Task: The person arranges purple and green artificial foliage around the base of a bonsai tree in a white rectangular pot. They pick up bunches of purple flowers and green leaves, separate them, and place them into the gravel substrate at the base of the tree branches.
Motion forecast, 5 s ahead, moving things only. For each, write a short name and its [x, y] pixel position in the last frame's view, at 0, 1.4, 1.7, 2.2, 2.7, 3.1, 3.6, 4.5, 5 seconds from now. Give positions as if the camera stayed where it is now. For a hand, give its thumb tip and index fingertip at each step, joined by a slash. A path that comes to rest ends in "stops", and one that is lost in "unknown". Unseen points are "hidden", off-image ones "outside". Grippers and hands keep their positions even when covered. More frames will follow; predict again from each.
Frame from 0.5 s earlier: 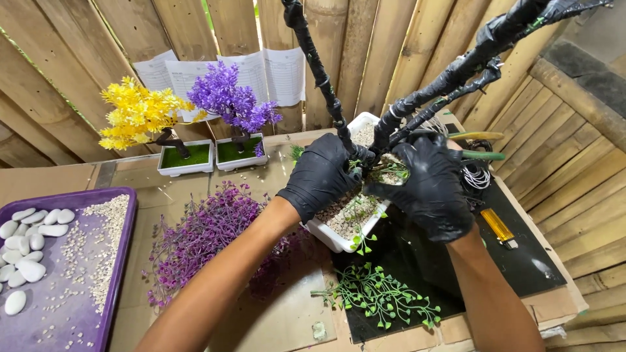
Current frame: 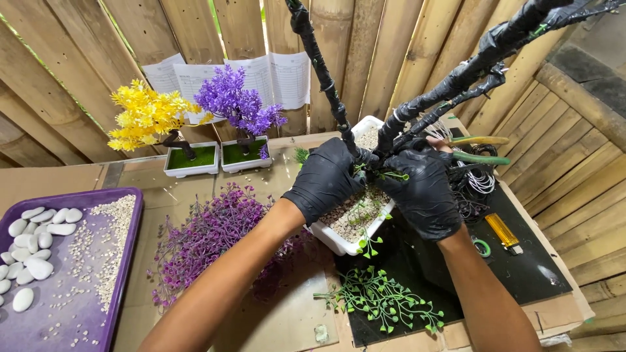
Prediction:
left hand: [371, 176]/[357, 160] [365, 172]/[356, 162] [363, 172]/[357, 162] [353, 173]/[358, 167] [336, 180]/[331, 160] [331, 190]/[324, 181] [335, 188]/[334, 178] [344, 174]/[340, 175] [345, 176]/[341, 177]
right hand: [368, 179]/[379, 169] [369, 178]/[377, 165] [374, 175]/[380, 165] [372, 174]/[376, 164] [372, 185]/[382, 165] [393, 179]/[400, 150] [398, 169]/[409, 141] [389, 172]/[398, 146] [386, 176]/[395, 153]

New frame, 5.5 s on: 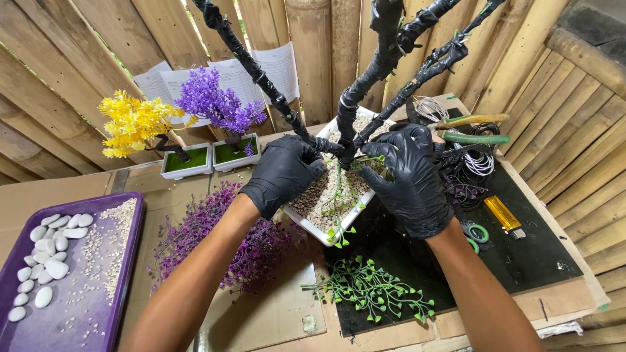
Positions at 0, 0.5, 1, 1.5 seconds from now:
left hand: [319, 165]/[316, 169] [320, 166]/[314, 171] [331, 159]/[325, 161] [321, 161]/[317, 155]

